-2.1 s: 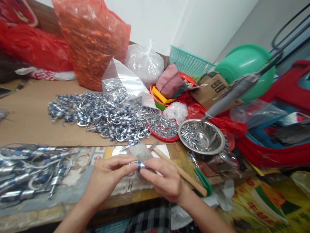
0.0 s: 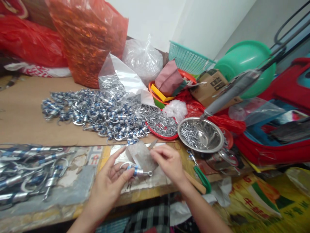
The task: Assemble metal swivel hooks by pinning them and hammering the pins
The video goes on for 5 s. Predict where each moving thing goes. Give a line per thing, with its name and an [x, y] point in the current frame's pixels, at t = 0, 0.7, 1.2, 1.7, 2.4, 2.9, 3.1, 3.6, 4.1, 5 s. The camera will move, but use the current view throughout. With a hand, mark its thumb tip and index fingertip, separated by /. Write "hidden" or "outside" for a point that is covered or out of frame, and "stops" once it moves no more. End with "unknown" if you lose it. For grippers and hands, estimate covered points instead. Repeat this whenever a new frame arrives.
silver and blue swivel hook: [136, 171] [136, 171] [136, 172] [136, 172] [136, 172] [137, 171] [137, 169] [138, 168] [134, 165] [138, 169]
wooden-handled hammer: [184, 173] [184, 173] [184, 173] [184, 173] [175, 166] [174, 162] [177, 169] stops
left hand: [136, 167]/[125, 148] [136, 166]/[129, 144] [136, 168]/[130, 144] [136, 168]/[130, 144] [136, 168]/[128, 143] [136, 168]/[134, 151] [134, 165]/[134, 164] [136, 167]/[139, 162] [136, 168]/[136, 155] [136, 170]/[137, 171]
right hand: [154, 150]/[152, 150] [166, 129]/[163, 128] [138, 165]/[136, 169] [143, 157]/[139, 155] [174, 175]/[165, 160] [169, 163]/[165, 151] [166, 142]/[162, 140] [166, 128]/[162, 127] [140, 164]/[136, 163] [147, 175]/[137, 174]

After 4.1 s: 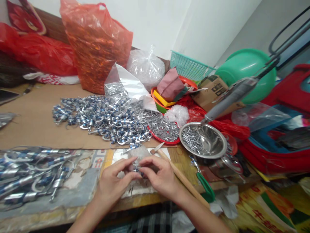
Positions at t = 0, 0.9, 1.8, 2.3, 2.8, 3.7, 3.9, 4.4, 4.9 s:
silver and blue swivel hook: [136, 169] [140, 173] [138, 175] [138, 175] [137, 173] [138, 175] [139, 175] [134, 170] [136, 167]
wooden-handled hammer: [180, 175] [180, 175] [180, 175] [180, 175] [180, 175] [173, 173] [174, 168] [182, 178] [182, 178]
left hand: [138, 172]/[139, 160] [138, 174]/[139, 175] [138, 175]/[136, 149] [137, 176]/[137, 150] [138, 176]/[138, 150] [137, 176]/[137, 150] [138, 175]/[137, 151] [140, 173]/[136, 148] [142, 173]/[136, 148]
right hand: [143, 168]/[139, 167] [149, 179]/[139, 178] [168, 135]/[165, 134] [143, 167]/[137, 169] [143, 184]/[136, 180] [174, 177]/[168, 160] [170, 166]/[168, 156] [135, 170]/[134, 169] [136, 172]/[136, 168]

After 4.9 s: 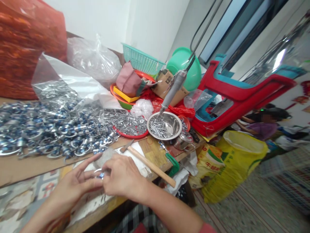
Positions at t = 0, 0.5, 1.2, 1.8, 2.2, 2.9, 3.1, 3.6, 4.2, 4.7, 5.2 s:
silver and blue swivel hook: [101, 175] [106, 179] [106, 180] [105, 181] [102, 180] [105, 182] [105, 181] [105, 182] [108, 176] [109, 174] [102, 176]
wooden-handled hammer: [149, 165] [149, 165] [149, 165] [149, 165] [149, 165] [144, 162] [141, 162] [132, 179] [144, 166] stops
left hand: [107, 177]/[100, 155] [107, 177]/[98, 155] [105, 182]/[100, 157] [103, 183]/[101, 157] [103, 183]/[102, 157] [103, 183]/[101, 157] [103, 184]/[101, 157] [104, 183]/[101, 156] [105, 174]/[107, 173] [103, 175]/[107, 170] [105, 177]/[103, 157]
right hand: [101, 179]/[102, 175] [187, 113]/[188, 112] [133, 131]/[132, 129] [112, 163]/[109, 169] [108, 180]/[100, 184] [142, 163]/[141, 157] [143, 168]/[138, 156] [143, 184]/[132, 171] [139, 140]/[136, 139] [134, 132]/[133, 132] [106, 170]/[101, 172]

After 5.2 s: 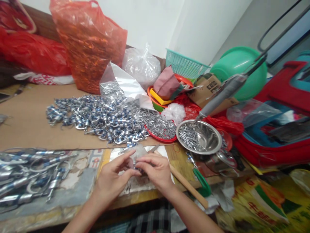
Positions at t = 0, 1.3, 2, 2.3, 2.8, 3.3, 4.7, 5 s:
silver and blue swivel hook: [134, 167] [138, 173] [137, 176] [135, 172] [135, 172] [134, 173] [64, 158] [54, 157]
wooden-handled hammer: [178, 175] [178, 175] [178, 175] [178, 175] [178, 175] [178, 175] [169, 165] [164, 166]
left hand: [136, 168]/[136, 150] [137, 173]/[138, 178] [138, 173]/[133, 150] [136, 172]/[132, 148] [135, 173]/[132, 149] [136, 173]/[132, 150] [70, 161]/[54, 140] [58, 147]/[51, 132]
right hand: [138, 162]/[134, 163] [149, 178]/[138, 178] [164, 134]/[160, 133] [165, 133]/[162, 131] [139, 168]/[136, 171] [144, 158]/[142, 155] [169, 166]/[168, 154] [164, 163]/[162, 157]

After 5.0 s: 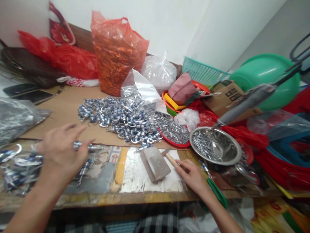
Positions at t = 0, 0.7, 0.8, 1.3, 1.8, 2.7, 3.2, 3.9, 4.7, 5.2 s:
silver and blue swivel hook: hidden [117, 129] [119, 129] [150, 167] [152, 175] [157, 174] [151, 172] [152, 174] stops
wooden-handled hammer: [181, 169] [197, 181] stops
left hand: [91, 139]/[86, 127] [121, 132]/[119, 121] [127, 134]/[122, 120] [154, 169]/[150, 163] [156, 177]/[157, 172] [155, 171]/[155, 173] [155, 174]/[148, 157] [156, 167]/[148, 148] [153, 167]/[140, 146] [153, 168]/[139, 146]
right hand: [177, 167]/[175, 161] [173, 133]/[172, 133] [176, 131]/[173, 131] [159, 166]/[154, 166] [164, 174]/[160, 173] [168, 192]/[157, 185] [157, 181]/[153, 176] [174, 138]/[175, 135] [175, 137]/[174, 137] [150, 165]/[148, 167]

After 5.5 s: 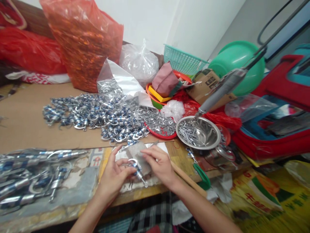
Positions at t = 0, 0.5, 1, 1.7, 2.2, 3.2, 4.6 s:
wooden-handled hammer: [178, 171] [176, 161] [168, 176] [176, 165] stops
left hand: [137, 165]/[123, 145] [137, 165]/[123, 145] [137, 166]/[122, 146] [137, 168]/[136, 168] [136, 169]/[135, 164] [137, 166]/[139, 170] [138, 164]/[131, 148]
right hand: [146, 154]/[141, 153] [172, 164]/[168, 153] [172, 180]/[160, 167] [163, 131]/[159, 130] [148, 147]/[146, 146] [149, 173]/[138, 173] [161, 131]/[159, 127]

